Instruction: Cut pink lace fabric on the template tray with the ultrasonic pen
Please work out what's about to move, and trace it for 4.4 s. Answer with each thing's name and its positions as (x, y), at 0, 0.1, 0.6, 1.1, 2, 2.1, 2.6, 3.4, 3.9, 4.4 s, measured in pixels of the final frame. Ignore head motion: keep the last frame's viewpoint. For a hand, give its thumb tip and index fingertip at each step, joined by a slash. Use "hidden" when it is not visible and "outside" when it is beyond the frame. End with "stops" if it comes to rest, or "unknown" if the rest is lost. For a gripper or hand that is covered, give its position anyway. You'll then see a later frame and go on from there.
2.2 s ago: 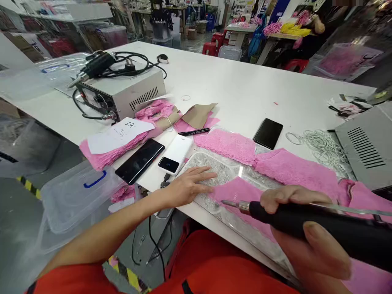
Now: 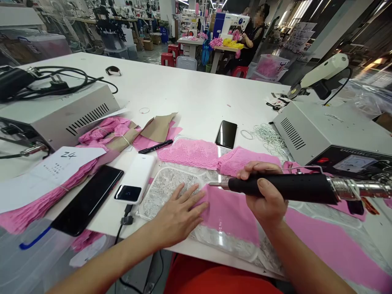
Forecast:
black ultrasonic pen: (293, 187) (293, 187) (288, 186) (291, 184) outside outside outside outside outside outside
left hand: (201, 216)/(208, 204) (201, 217)/(208, 205) (201, 217)/(208, 205) (200, 215)/(210, 204) (206, 206)/(216, 197) (210, 207)/(219, 198) (256, 228)/(259, 212) (249, 227)/(258, 215) (254, 232)/(260, 215) (251, 254)/(261, 240)
right hand: (258, 180)/(257, 171) (258, 180)/(257, 171) (254, 179)/(255, 171) (256, 177)/(256, 171) (340, 200)/(338, 191) (344, 202)/(342, 191) (356, 204)/(354, 192) (345, 200)/(342, 191) (348, 200)/(344, 191) (366, 218)/(357, 205)

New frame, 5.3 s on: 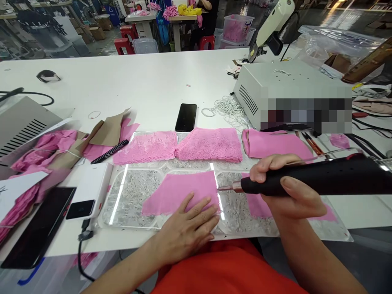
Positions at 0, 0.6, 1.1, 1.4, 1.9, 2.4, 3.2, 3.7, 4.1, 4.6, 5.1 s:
black ultrasonic pen: (318, 179) (314, 195) (313, 195) (298, 183) (257, 168) (252, 164) (228, 165) (194, 175) (189, 176) (183, 181) (175, 184)
left hand: (210, 232)/(219, 219) (211, 237)/(219, 224) (211, 236)/(219, 224) (180, 215)/(189, 202) (164, 209)/(172, 194) (166, 207)/(173, 191) (167, 210)/(170, 193) (153, 231)/(158, 212) (152, 231)/(156, 212) (149, 237)/(153, 216) (147, 240)/(151, 219)
right hand: (283, 179)/(273, 169) (278, 196)/(268, 184) (272, 196)/(265, 188) (266, 177)/(262, 168) (228, 165)/(228, 158) (223, 163)/(220, 156) (204, 163)/(204, 159) (173, 174)/(175, 167) (171, 175)/(170, 169) (166, 179)/(163, 174) (159, 184)/(158, 179)

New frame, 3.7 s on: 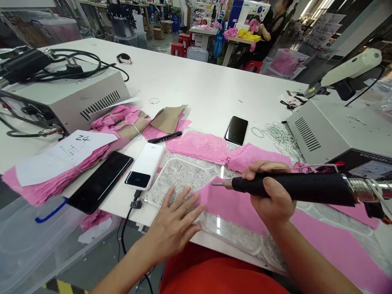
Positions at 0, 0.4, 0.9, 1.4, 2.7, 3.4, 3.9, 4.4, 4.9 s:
black ultrasonic pen: (300, 188) (294, 187) (291, 190) (283, 190) hidden outside outside outside outside
left hand: (197, 223)/(206, 207) (197, 223)/(204, 206) (193, 227)/(201, 208) (190, 229)/(198, 211) (224, 223)/(242, 218) (304, 238)/(311, 226) (307, 242)/(310, 226) (309, 242)/(310, 227) (298, 231)/(310, 221)
right hand: (264, 178)/(263, 172) (259, 178)/(259, 172) (256, 181)/(255, 175) (249, 183)/(249, 178) outside outside outside outside outside

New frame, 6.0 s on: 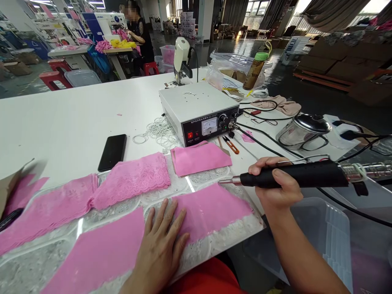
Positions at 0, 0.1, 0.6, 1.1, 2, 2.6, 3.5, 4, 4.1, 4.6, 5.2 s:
black ultrasonic pen: (299, 176) (309, 178) (329, 187) (312, 183) (302, 177) (385, 208) (381, 212) (351, 203) (350, 203) (330, 193) (323, 191)
left hand: (180, 230)/(185, 211) (182, 232)/(190, 213) (223, 212)/(224, 199) (222, 214)/(224, 198) (222, 212)/(224, 197) (222, 209)/(226, 198) (221, 210)/(225, 198) stops
right hand: (274, 173)/(270, 166) (281, 175)/(277, 167) (299, 181)/(294, 171) (283, 178)/(280, 168) (271, 174)/(268, 171) (341, 201)/(329, 189) (338, 203)/(325, 192) (310, 196)/(303, 186) (308, 195)/(303, 187) (295, 188)/(289, 179) (288, 185)/(284, 177)

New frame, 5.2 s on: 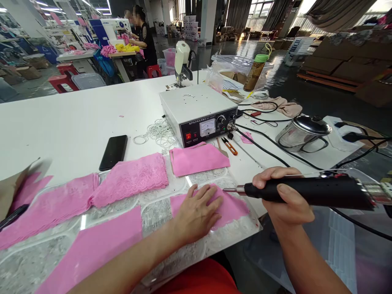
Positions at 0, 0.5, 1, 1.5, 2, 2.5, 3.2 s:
black ultrasonic pen: (314, 192) (285, 192) (269, 187) (261, 192) (247, 190) (237, 197) (218, 203)
left hand: (219, 213)/(222, 200) (175, 233)/(182, 215) (171, 240)/(177, 219) (173, 247)/(182, 227) (176, 252)/(182, 231) (177, 264)/(183, 240) (181, 273)/(184, 242)
right hand: (280, 186)/(277, 178) (257, 187)/(255, 179) (244, 185)/(242, 178) (236, 188)/(232, 180) (222, 187)/(220, 181) (218, 194)/(214, 186) (200, 203)/(197, 194)

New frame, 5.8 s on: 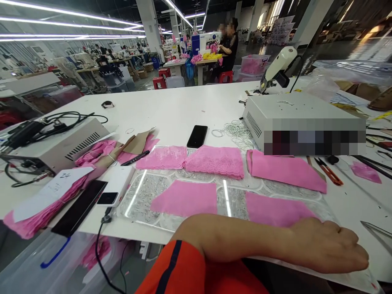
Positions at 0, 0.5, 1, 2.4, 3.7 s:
pink lace fabric piece: (187, 198) (187, 198) (187, 198) (172, 198) (207, 162)
pink lace fabric piece: (279, 210) (235, 205) (203, 201) (184, 194) (209, 160)
left hand: (342, 251)/(343, 257) (214, 182)/(219, 182) (173, 198)/(173, 205) (144, 184)/(146, 190) (192, 161)/(194, 165)

